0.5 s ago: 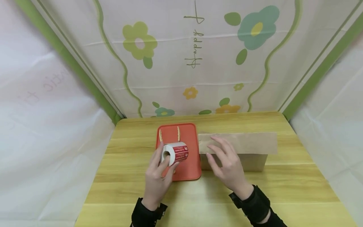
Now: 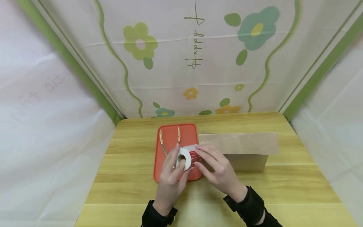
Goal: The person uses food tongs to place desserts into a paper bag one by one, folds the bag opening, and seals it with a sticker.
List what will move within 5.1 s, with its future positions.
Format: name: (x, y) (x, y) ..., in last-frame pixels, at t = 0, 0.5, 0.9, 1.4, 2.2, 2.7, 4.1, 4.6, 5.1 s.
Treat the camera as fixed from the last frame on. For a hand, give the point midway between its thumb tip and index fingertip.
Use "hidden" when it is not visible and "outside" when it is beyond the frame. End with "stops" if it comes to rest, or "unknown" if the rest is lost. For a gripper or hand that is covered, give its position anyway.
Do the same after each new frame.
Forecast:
roll of red stickers: (188, 157) (190, 157) (192, 158) (194, 160) (183, 159) (137, 158) (128, 165) stops
red sticker with white back: hidden hidden hidden (203, 154) (218, 147) (230, 150) (222, 151) (224, 150) (236, 156)
left hand: (191, 168) (195, 168) (198, 168) (199, 170) (184, 168) (140, 164) (218, 157) (221, 157) (234, 160)
right hand: (195, 159) (196, 159) (199, 158) (207, 154) (226, 147) (238, 148) (227, 151) (234, 147) (240, 148)

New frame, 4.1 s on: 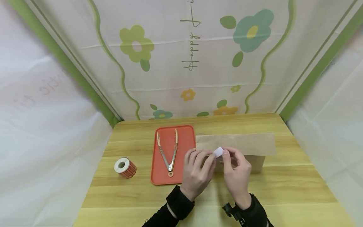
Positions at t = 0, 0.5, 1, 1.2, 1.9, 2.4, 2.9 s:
red sticker with white back: (218, 152) (220, 151) (232, 157) (232, 155) (230, 151) (229, 150) (228, 149)
left hand: (215, 158) (217, 158) (230, 161) (229, 161) (228, 156) stops
right hand: (224, 152) (230, 148) (237, 149) (236, 148) (231, 139) stops

